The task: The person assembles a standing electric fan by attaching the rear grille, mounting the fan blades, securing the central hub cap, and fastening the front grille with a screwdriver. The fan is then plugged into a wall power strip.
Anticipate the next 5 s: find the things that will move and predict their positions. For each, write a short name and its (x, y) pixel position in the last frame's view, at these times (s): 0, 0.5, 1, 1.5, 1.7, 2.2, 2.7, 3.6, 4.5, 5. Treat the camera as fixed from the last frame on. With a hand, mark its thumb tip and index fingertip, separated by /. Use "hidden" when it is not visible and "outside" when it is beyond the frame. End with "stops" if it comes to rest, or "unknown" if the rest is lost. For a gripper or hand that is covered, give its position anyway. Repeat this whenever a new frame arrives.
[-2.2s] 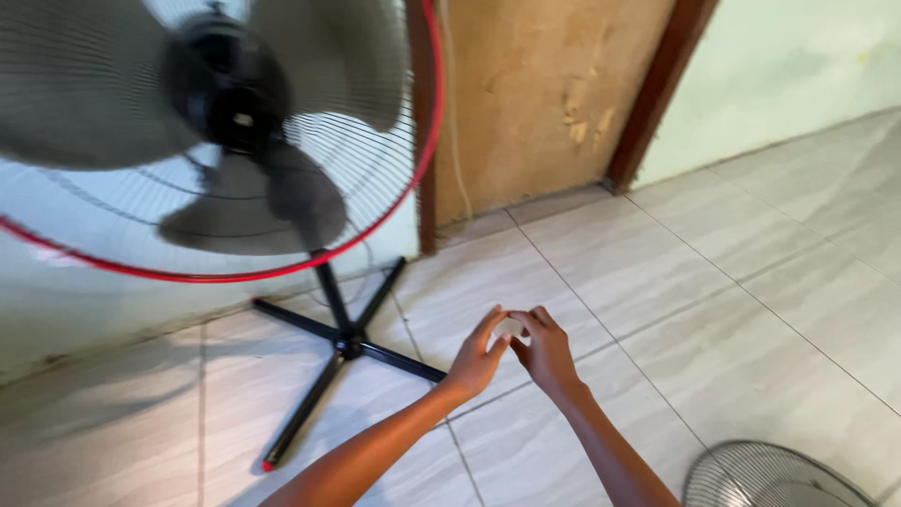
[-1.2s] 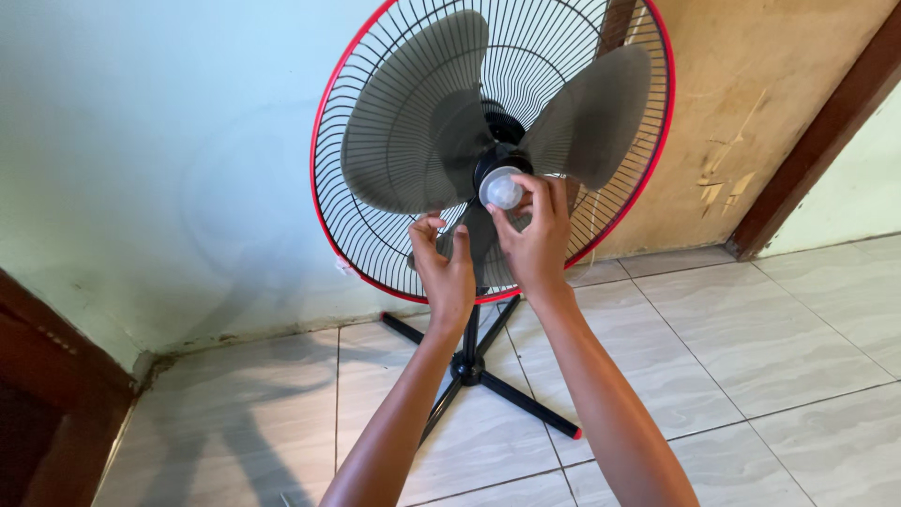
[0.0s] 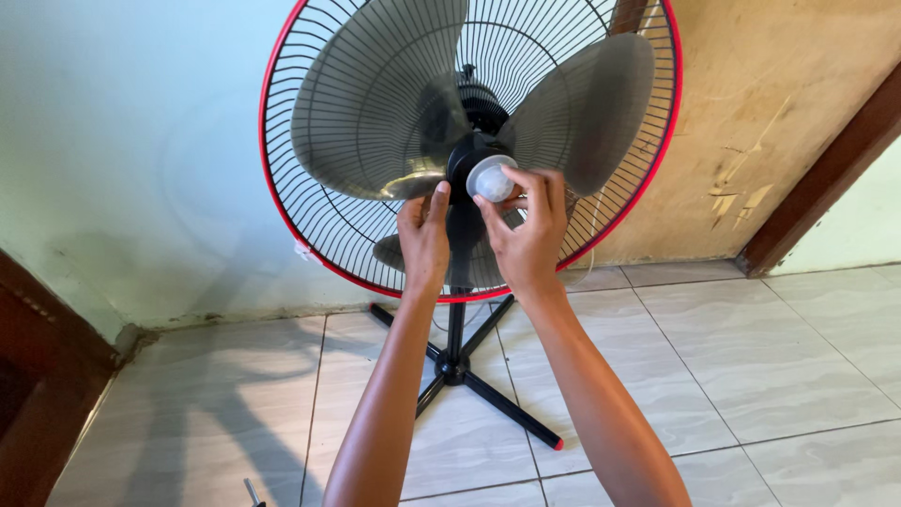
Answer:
right hand: (474, 197)/(500, 168) (460, 194)/(494, 172) (464, 190)/(505, 175) (482, 204)/(483, 175) (491, 205)/(473, 175) (481, 200)/(496, 159) (472, 190)/(507, 169) (483, 205)/(476, 175) (488, 204)/(486, 177) (470, 192)/(507, 175)

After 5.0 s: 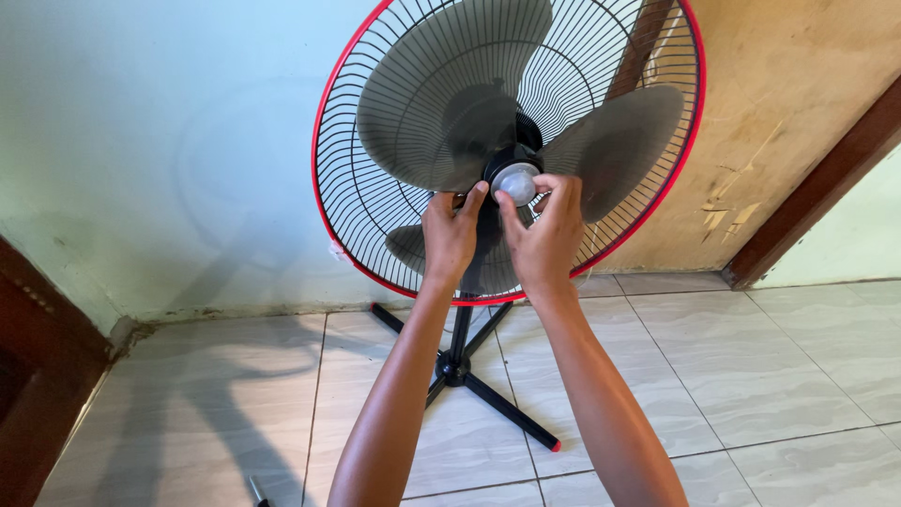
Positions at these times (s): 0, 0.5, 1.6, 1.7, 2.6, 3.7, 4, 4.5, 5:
left hand: (483, 185)/(475, 183) (482, 185)/(474, 185) (478, 189)/(476, 197) (478, 189)/(476, 194) (475, 189)/(473, 196) (472, 189)/(472, 198) (472, 188)/(471, 198) (473, 189)/(472, 204) (471, 188)/(470, 195)
right hand: (497, 194)/(536, 179) (498, 200)/(538, 176) (494, 205)/(534, 178) (494, 200)/(532, 184) (500, 216)/(522, 181) (491, 212)/(526, 180) (488, 196)/(524, 182) (487, 199)/(527, 199) (484, 198)/(530, 192)

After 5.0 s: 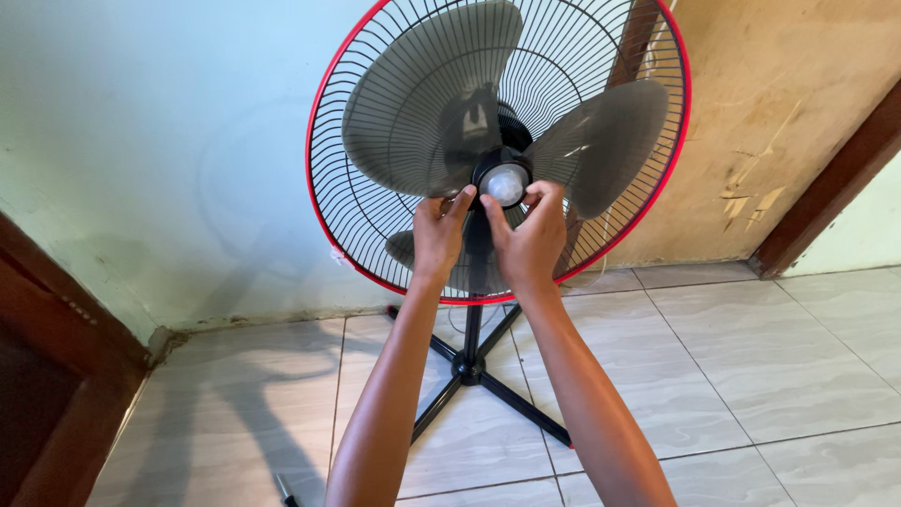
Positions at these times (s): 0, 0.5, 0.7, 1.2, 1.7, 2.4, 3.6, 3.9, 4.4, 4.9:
translucent white hub cap: (504, 184) (506, 184) (508, 187) (507, 189) (506, 193) (513, 193) (512, 193) (518, 191) stops
left hand: (471, 188)/(472, 194) (470, 189)/(473, 205) (473, 189)/(473, 202) (474, 189)/(472, 203) (473, 186)/(466, 195) (479, 186)/(472, 190) (478, 191)/(473, 199) (484, 194)/(478, 198) (638, 353)/(621, 308) outside
right hand: (483, 198)/(528, 190) (484, 194)/(521, 202) (485, 195)/(524, 202) (484, 197)/(528, 201) (495, 213)/(521, 196) (491, 206)/(532, 202) (493, 200)/(529, 201) (499, 199)/(537, 201) (640, 320)/(649, 316) outside

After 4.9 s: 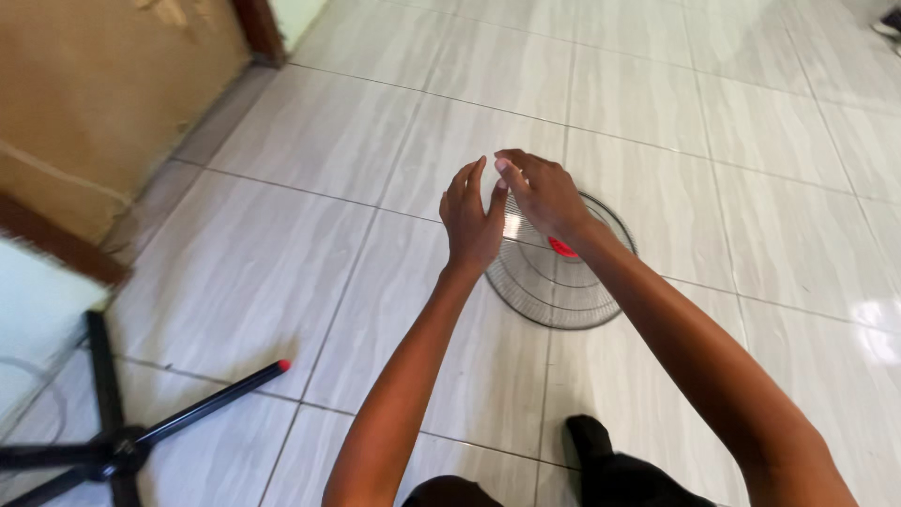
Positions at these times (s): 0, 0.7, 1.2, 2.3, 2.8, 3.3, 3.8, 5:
black wire front grille with red badge: (565, 245) (565, 245) (559, 228) (555, 230) (559, 230) (463, 234) (297, 336) outside
left hand: (503, 185)/(482, 159) (522, 198)/(503, 187) (510, 232)/(493, 224) (492, 219)/(471, 217) (499, 215)/(462, 223) (388, 256)/(335, 270) (182, 479)/outside unknown
right hand: (503, 159)/(500, 157) (629, 202)/(648, 216) (616, 193)/(628, 190) (621, 234)/(637, 240) (630, 217)/(645, 218) (527, 195)/(534, 182) (355, 248)/(352, 199) outside

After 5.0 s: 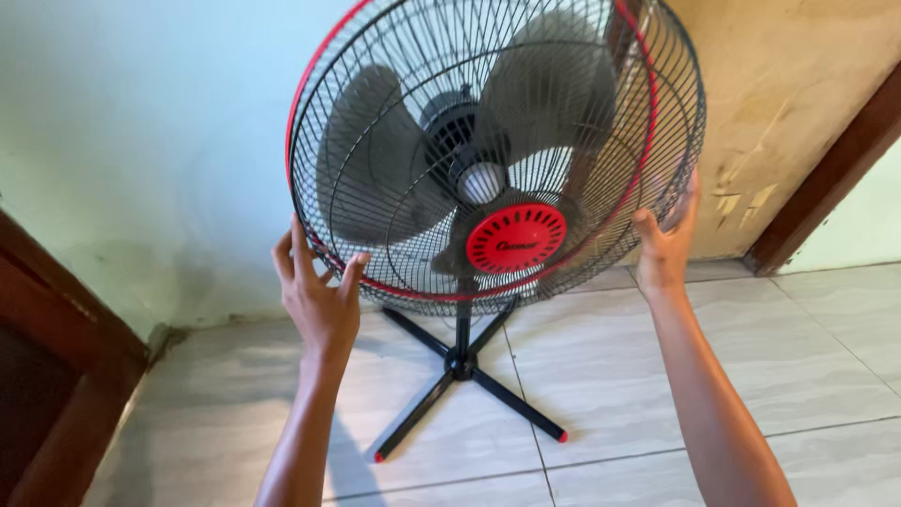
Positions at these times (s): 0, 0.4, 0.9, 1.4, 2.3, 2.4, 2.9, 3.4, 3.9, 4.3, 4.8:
black wire front grille with red badge: (515, 238) (512, 241) (513, 237) (509, 231) (503, 214) stops
left hand: (368, 250)/(294, 212) (367, 257)/(294, 219) (363, 249)/(294, 210) (360, 242)/(292, 210) (319, 225)/(297, 194) (316, 224)/(295, 195) (314, 220)/(291, 190) (317, 220)/(293, 189) (315, 214)/(289, 182) (313, 207)/(291, 179) (299, 207)/(299, 182)
right hand: (637, 215)/(688, 158) (632, 216)/(679, 164) (633, 212)/(679, 163) (634, 205)/(672, 157) (669, 179)/(662, 152) (672, 180)/(659, 150) (670, 182)/(656, 153) (666, 184)/(654, 153) (662, 184)/(659, 153) (663, 185)/(648, 165) (668, 182)/(643, 171)

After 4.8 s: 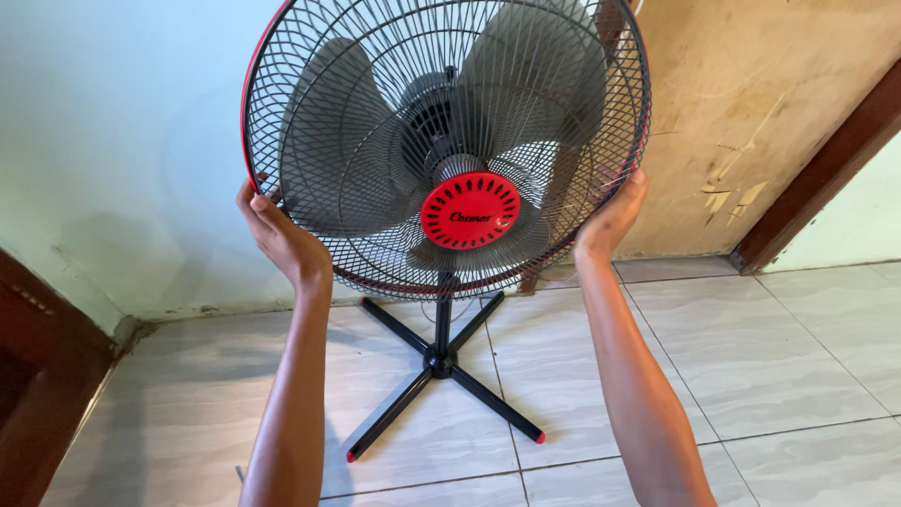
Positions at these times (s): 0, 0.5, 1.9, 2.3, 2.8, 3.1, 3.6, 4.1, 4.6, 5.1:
left hand: (252, 199)/(258, 174) (279, 169)/(257, 169) (328, 118)/(275, 93) (328, 116)/(274, 85) (329, 111)/(278, 81) (330, 110)/(279, 80) (334, 109)/(281, 77) (349, 127)/(275, 53) (317, 130)/(267, 102) (295, 183)/(240, 158)
right hand: (643, 178)/(619, 165) (642, 174)/(618, 171) (637, 169)/(616, 163) (648, 121)/(624, 127) (643, 115)/(629, 109) (639, 73)/(625, 81) (639, 56)/(626, 71) (598, 49)/(618, 31) (630, 90)/(627, 89) (624, 153)/(617, 135)

